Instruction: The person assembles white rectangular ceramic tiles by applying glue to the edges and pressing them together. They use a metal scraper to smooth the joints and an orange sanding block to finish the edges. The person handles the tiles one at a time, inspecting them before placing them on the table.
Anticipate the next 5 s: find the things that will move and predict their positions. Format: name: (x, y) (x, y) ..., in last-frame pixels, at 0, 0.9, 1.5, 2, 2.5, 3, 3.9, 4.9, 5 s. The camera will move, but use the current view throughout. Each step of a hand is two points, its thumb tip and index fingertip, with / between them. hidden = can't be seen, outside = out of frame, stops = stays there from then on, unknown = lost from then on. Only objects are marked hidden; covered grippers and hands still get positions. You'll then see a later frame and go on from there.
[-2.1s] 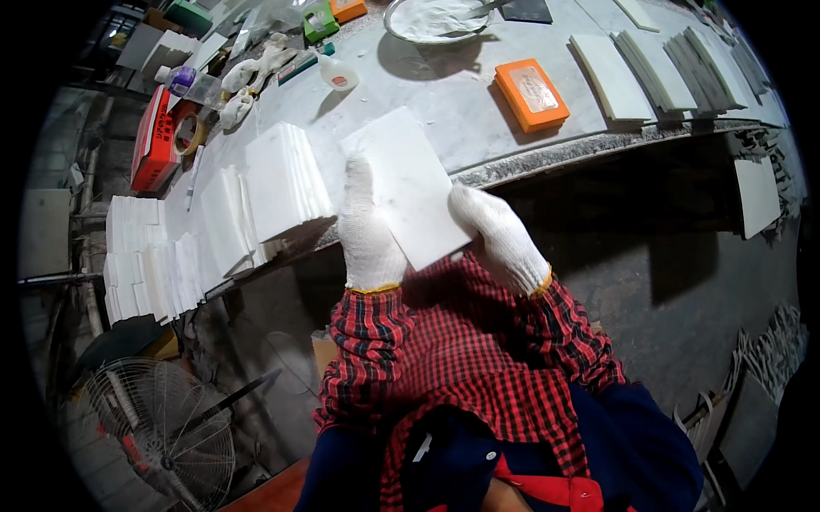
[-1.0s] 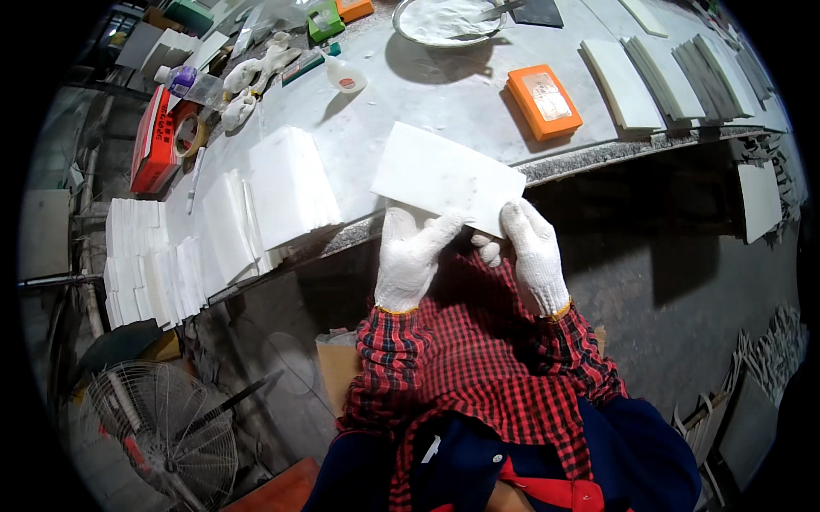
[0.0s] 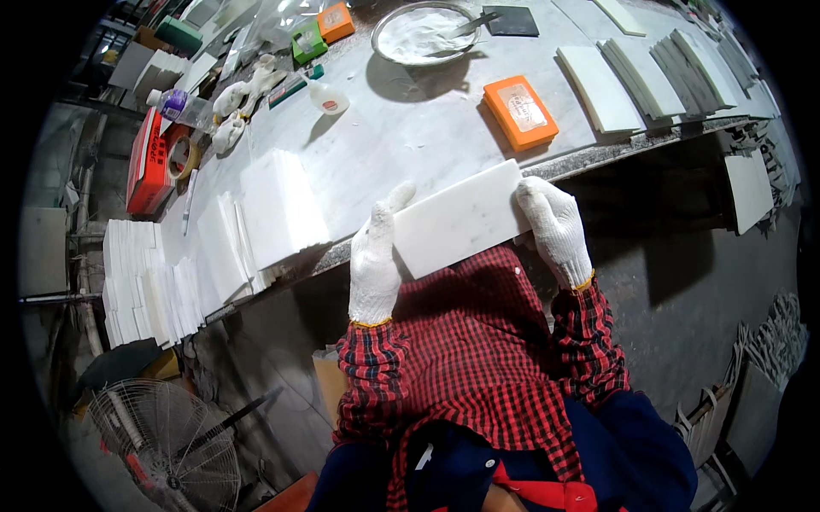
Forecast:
white rectangular tile: (461, 219) (465, 201) (445, 194) (456, 209) (428, 182) (419, 187) (433, 200) (430, 183) (426, 182)
orange sanding block with white label: (519, 113) (519, 113) (519, 113) (519, 113) (519, 113) (519, 113) (518, 73) (544, 161) (545, 148)
left hand: (371, 205)/(405, 192) (437, 195)/(439, 163) (417, 198)/(413, 163) (425, 208)/(432, 174) (419, 197)/(412, 168) (399, 193)/(414, 175) (411, 188)/(423, 177) (420, 165)/(412, 145) (416, 167)/(394, 138)
right hand: (521, 184)/(507, 193) (491, 170)/(484, 171) (464, 221)/(463, 200) (490, 178)/(483, 174) (475, 218)/(470, 203) (474, 216)/(472, 193) (511, 86)/(521, 58) (526, 184)/(543, 137) (533, 156)/(551, 113)

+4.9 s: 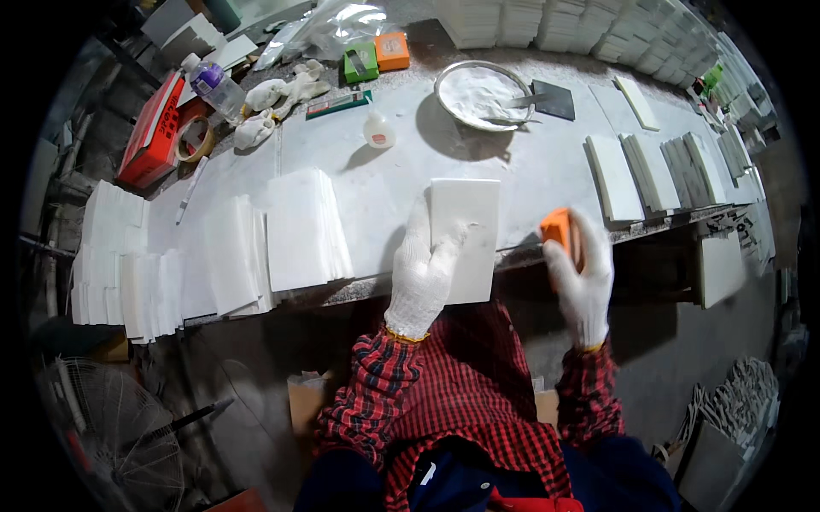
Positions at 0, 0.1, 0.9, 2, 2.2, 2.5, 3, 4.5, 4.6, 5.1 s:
white rectangular tile: (461, 241) (458, 239) (442, 238) (479, 199) (478, 187) stops
orange sanding block with white label: (560, 238) (563, 226) (560, 200) stops
left hand: (458, 222)/(448, 200) (454, 224)/(434, 190) (434, 214)/(423, 185) (473, 172)/(457, 141) (472, 160)/(457, 127) stops
right hand: (543, 256)/(566, 219) (553, 233)/(576, 198) (520, 130)/(521, 110) (517, 111)/(511, 113) (531, 109)/(522, 112) (538, 114)/(528, 116) stops

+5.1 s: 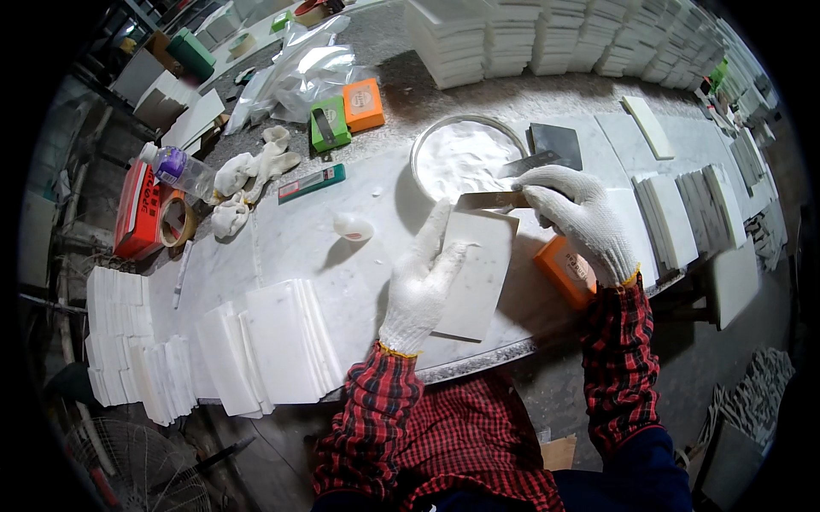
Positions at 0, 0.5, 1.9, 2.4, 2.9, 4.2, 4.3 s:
thin metal scraper blade: (492, 201) (513, 182) hidden (501, 195) stops
small white glue bottle: (352, 227) (352, 227) (423, 197) (511, 233) (511, 229) stops
right hand: (533, 192)/(521, 188) (553, 178)/(539, 181) (421, 199)/(438, 173) (516, 236)/(515, 224) (520, 229)/(517, 220) (521, 220)/(518, 215) (522, 220)/(519, 215)

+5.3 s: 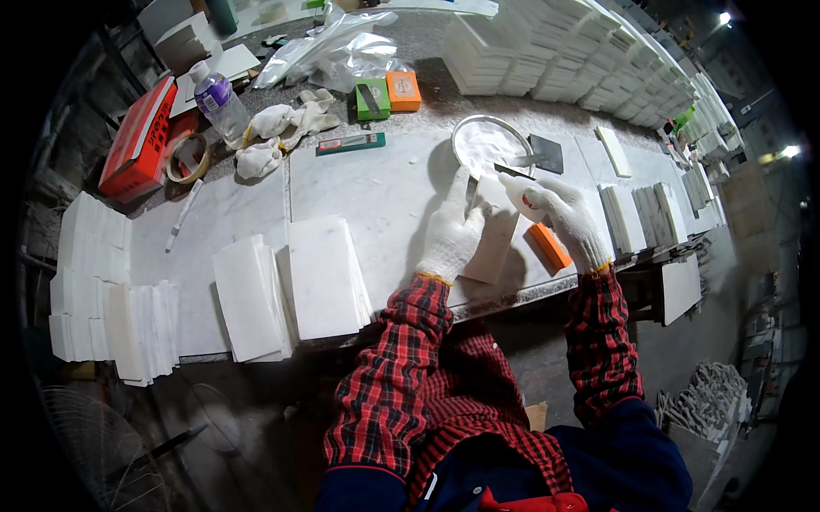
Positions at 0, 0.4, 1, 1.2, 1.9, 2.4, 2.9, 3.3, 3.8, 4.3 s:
white rectangular tile: (491, 232) (498, 212) (491, 225) (494, 235) (482, 232) (487, 230) (482, 230) (482, 211) (438, 279) (416, 311)
thin metal scraper blade: (515, 173) (515, 173) (515, 173) (515, 173) (523, 170) (526, 174) (532, 167) (554, 153) (538, 229) (476, 274)
small white glue bottle: (523, 196) (392, 176) (354, 174) stops
left hand: (484, 206)/(463, 166) (490, 201)/(479, 179) (488, 211)/(461, 179) (488, 207)/(456, 171) (480, 208)/(453, 164) (486, 207)/(459, 160) (482, 204)/(454, 161) (483, 180)/(475, 160) (434, 248)/(414, 203) (397, 289)/(377, 252)
right hand: (534, 190)/(522, 190) (394, 184)/(399, 170) (368, 188)/(388, 145) (505, 172)/(523, 136) (540, 173)/(531, 167) (544, 177)/(534, 170) (546, 174)/(543, 162) (573, 166)/(563, 158) (552, 246)/(545, 233) (498, 277)/(492, 263)

